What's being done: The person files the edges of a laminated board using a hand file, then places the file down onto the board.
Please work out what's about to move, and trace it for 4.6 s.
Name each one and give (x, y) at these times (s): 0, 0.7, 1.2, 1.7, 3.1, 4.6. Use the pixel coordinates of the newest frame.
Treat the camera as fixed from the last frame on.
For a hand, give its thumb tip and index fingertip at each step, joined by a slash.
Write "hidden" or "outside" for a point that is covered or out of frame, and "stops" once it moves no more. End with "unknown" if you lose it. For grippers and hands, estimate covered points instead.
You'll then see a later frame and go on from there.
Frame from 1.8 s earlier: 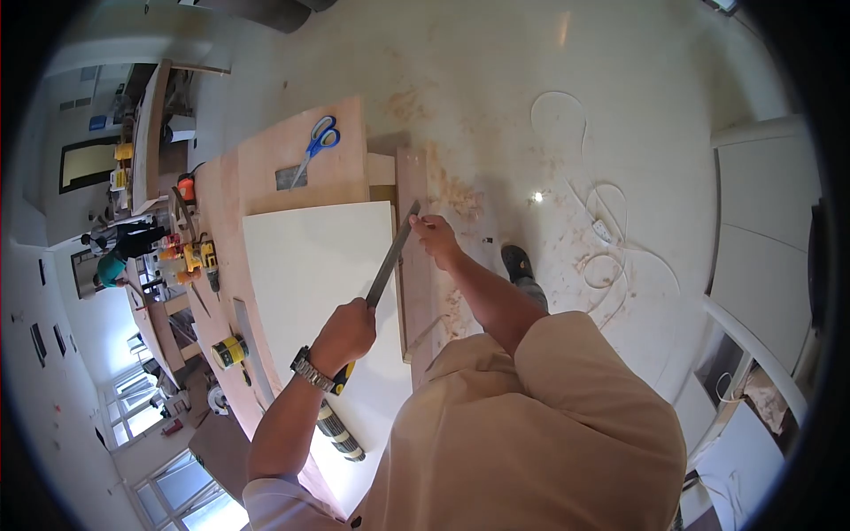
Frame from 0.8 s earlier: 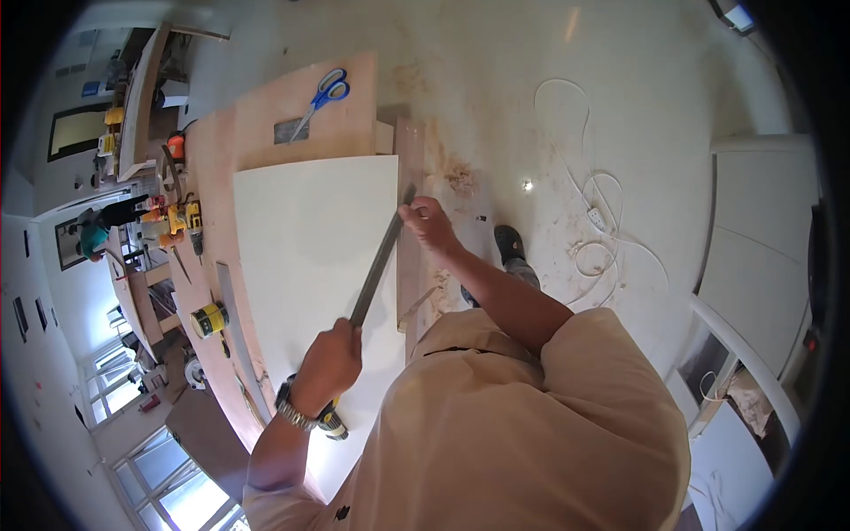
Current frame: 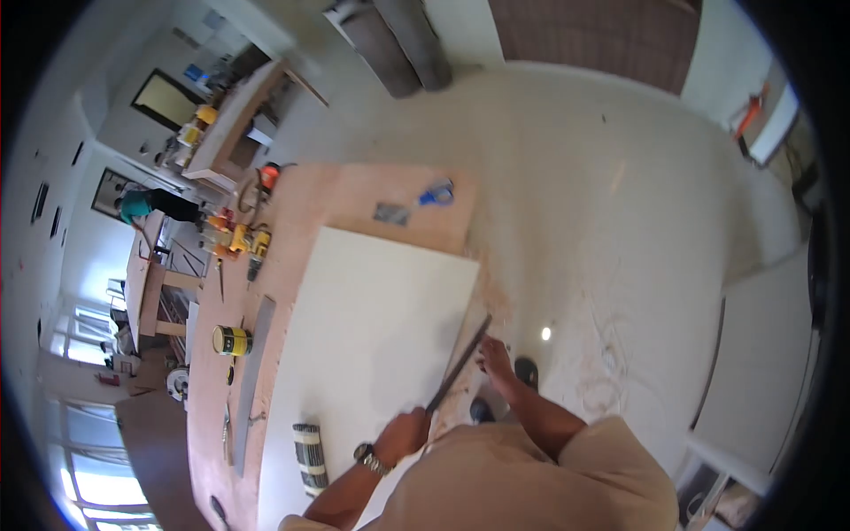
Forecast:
metal hand file with black and yellow handle: (446, 385) (373, 402) (377, 407) (381, 416) (431, 361) (441, 354)
left hand: (428, 417)/(418, 420) (389, 432)/(386, 440) (392, 434)/(391, 439) (394, 438)/(391, 445) (424, 385)/(413, 389) (435, 371)/(425, 373)
right hand: (485, 337)/(480, 340) (402, 358)/(401, 333) (415, 367)/(415, 338) (598, 452)/(611, 457) (468, 313)/(478, 298) (474, 299)/(476, 296)

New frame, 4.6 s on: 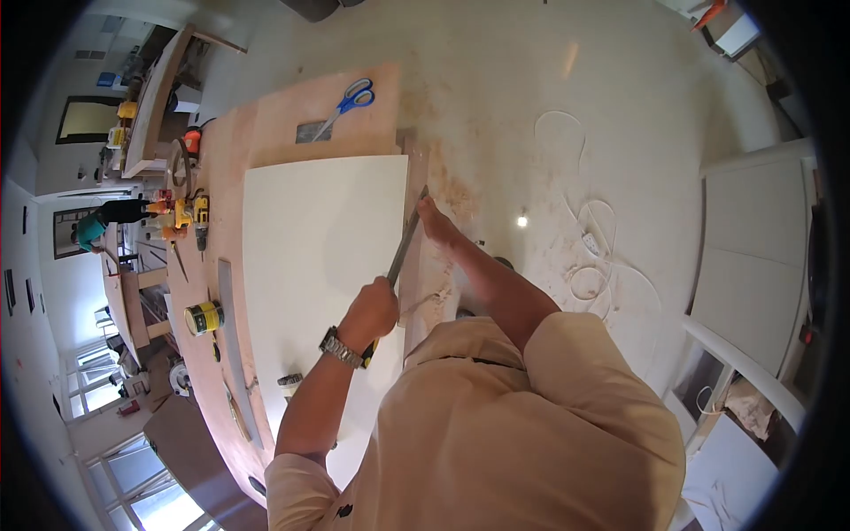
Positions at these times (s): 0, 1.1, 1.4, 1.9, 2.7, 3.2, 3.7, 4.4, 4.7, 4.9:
metal hand file with black and yellow handle: (396, 268) (373, 318) (388, 310) (386, 334) (386, 360) (378, 376) (375, 381) (380, 370) (396, 361) (390, 373)
left hand: (389, 290)/(381, 294) (367, 352)/(357, 358) (384, 335)/(374, 339) (379, 367)/(372, 368) (380, 392)/(372, 394) (377, 408)/(366, 408) (373, 426)/(359, 425) (379, 407)/(368, 411) (391, 398)/(383, 401) (387, 410)/(376, 404)
right hand: (420, 198)/(424, 195) (405, 246)/(408, 232) (413, 232)/(407, 240) (414, 264)/(407, 259) (406, 302)/(410, 289) (400, 282)/(401, 278) (406, 281)/(407, 291) (406, 273)/(408, 289) (415, 280)/(417, 294) (415, 274)/(415, 287)

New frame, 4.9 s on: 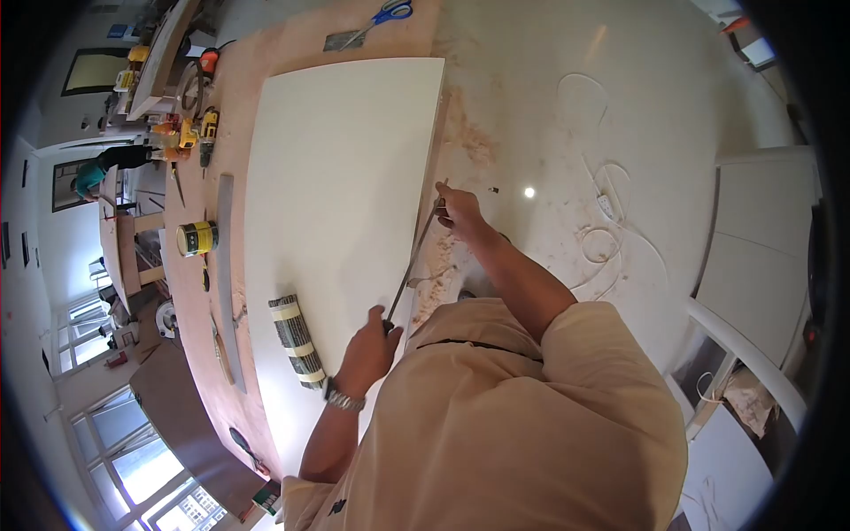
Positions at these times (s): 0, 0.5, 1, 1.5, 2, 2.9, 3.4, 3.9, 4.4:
metal hand file with black and yellow handle: (402, 287) (385, 321) (383, 341) (389, 350) (391, 384) (387, 286) (386, 286) (393, 298) (400, 313)
left hand: (397, 329)/(383, 322) (371, 370)/(362, 378) (370, 394)/(361, 400) (374, 395)/(368, 402) (377, 426)/(370, 425) (373, 333)/(366, 346) (371, 329)/(365, 340) (379, 340)/(372, 348) (388, 350)/(383, 353)
right hand: (439, 182)/(437, 198) (424, 223)/(415, 228) (420, 249)/(414, 250) (428, 254)/(420, 258) (438, 288)/(432, 297) (434, 189)/(431, 184) (435, 184)/(431, 180) (436, 200)/(430, 197) (436, 228)/(428, 224)

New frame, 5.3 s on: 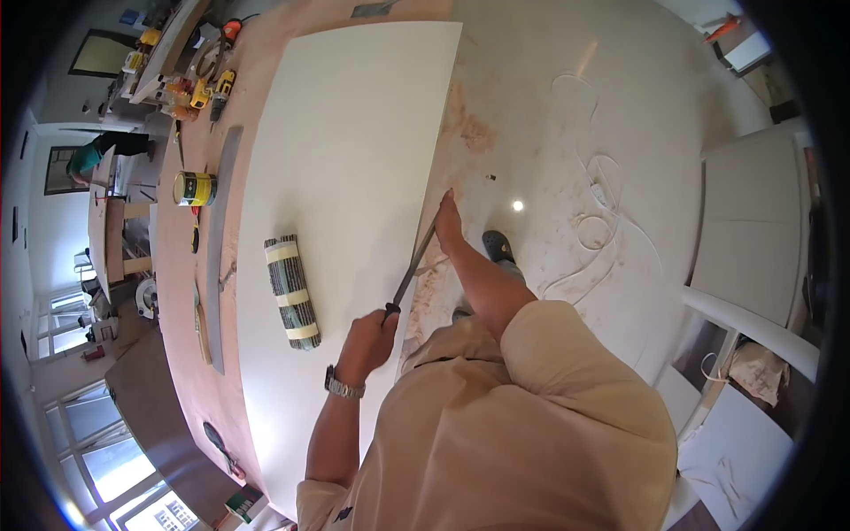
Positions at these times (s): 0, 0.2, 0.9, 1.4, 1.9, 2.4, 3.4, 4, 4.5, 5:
metal hand file with black and yellow handle: (406, 279) (403, 290) (334, 346) (370, 386) (507, 394) (526, 407) (468, 439) (451, 407) (352, 404) (330, 343)
left hand: (393, 319)/(386, 324) (383, 346)/(380, 354) (363, 404)/(362, 398) (404, 439)/(398, 442) (499, 434)/(489, 436) (525, 439)/(511, 448) (467, 462)/(461, 470) (472, 450)/(469, 453) (407, 444)/(414, 451) (368, 403)/(371, 412)
right hand: (449, 190)/(441, 194) (478, 183)/(452, 188) (552, 306)/(560, 299) (558, 332)/(564, 325) (632, 376)/(633, 369) (622, 414)/(621, 414) (609, 406)/(608, 405) (607, 323)/(614, 319) (369, 368)/(353, 340) (359, 283)/(345, 251)

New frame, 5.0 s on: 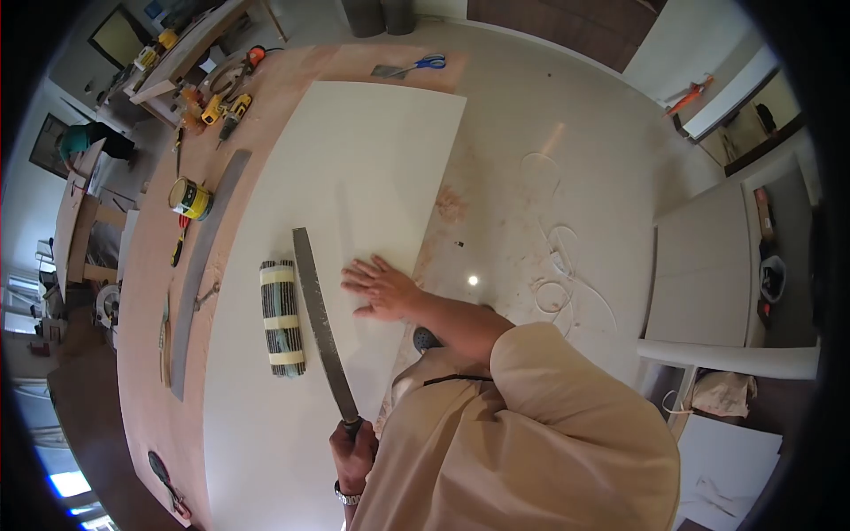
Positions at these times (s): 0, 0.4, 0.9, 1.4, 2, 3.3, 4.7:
metal hand file with black and yellow handle: (329, 361) (354, 319) (437, 245) (417, 232) (424, 231) (412, 272) (404, 273)
left hand: (365, 423)/(367, 433) (372, 388)/(372, 397) (426, 289)/(414, 301) (416, 244)/(400, 260) (427, 246)/(412, 260) (408, 303)/(395, 312) (397, 301)/(382, 316)
right hand: (357, 311)/(346, 280) (464, 192)/(471, 194) (461, 197)/(467, 190) (443, 219)/(445, 195) (444, 215)/(447, 185) (440, 247)/(443, 215) (433, 250)/(441, 218)

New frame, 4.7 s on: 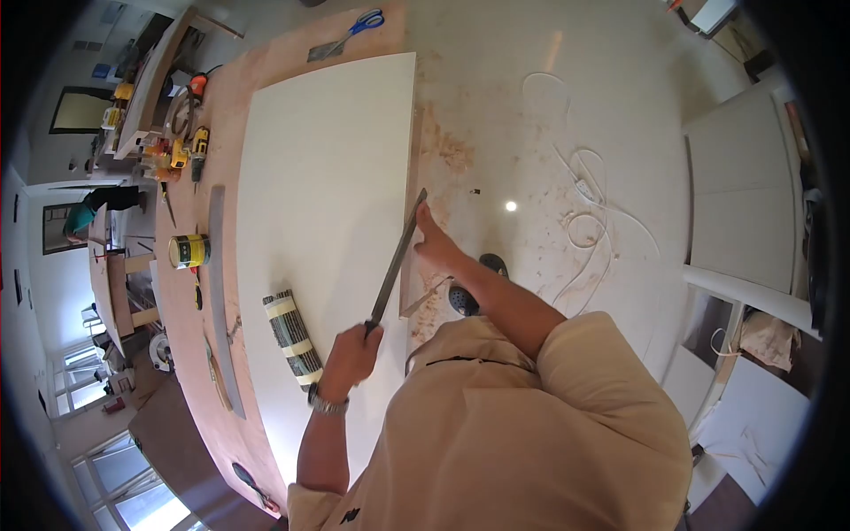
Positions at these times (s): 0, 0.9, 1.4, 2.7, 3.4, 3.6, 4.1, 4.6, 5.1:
metal hand file with black and yellow handle: (388, 285) (387, 317) (395, 318) (376, 381) (387, 384) (377, 412) (385, 426) (383, 443) (382, 462)
left hand: (380, 327)/(371, 341) (384, 358)/(375, 372) (389, 363)/(380, 374) (371, 425)/(363, 434) (383, 428)/(373, 434) (372, 453)/(364, 460) (382, 465)/(375, 469) (381, 478)/(373, 480) (380, 496)/(373, 497)
right hand: (419, 244)/(422, 204) (418, 272)/(416, 231) (423, 276)/(420, 236) (423, 318)/(403, 286) (429, 324)/(413, 290) (420, 359)/(401, 327) (423, 367)/(406, 336) (421, 391)/(407, 366) (418, 415)/(404, 393)

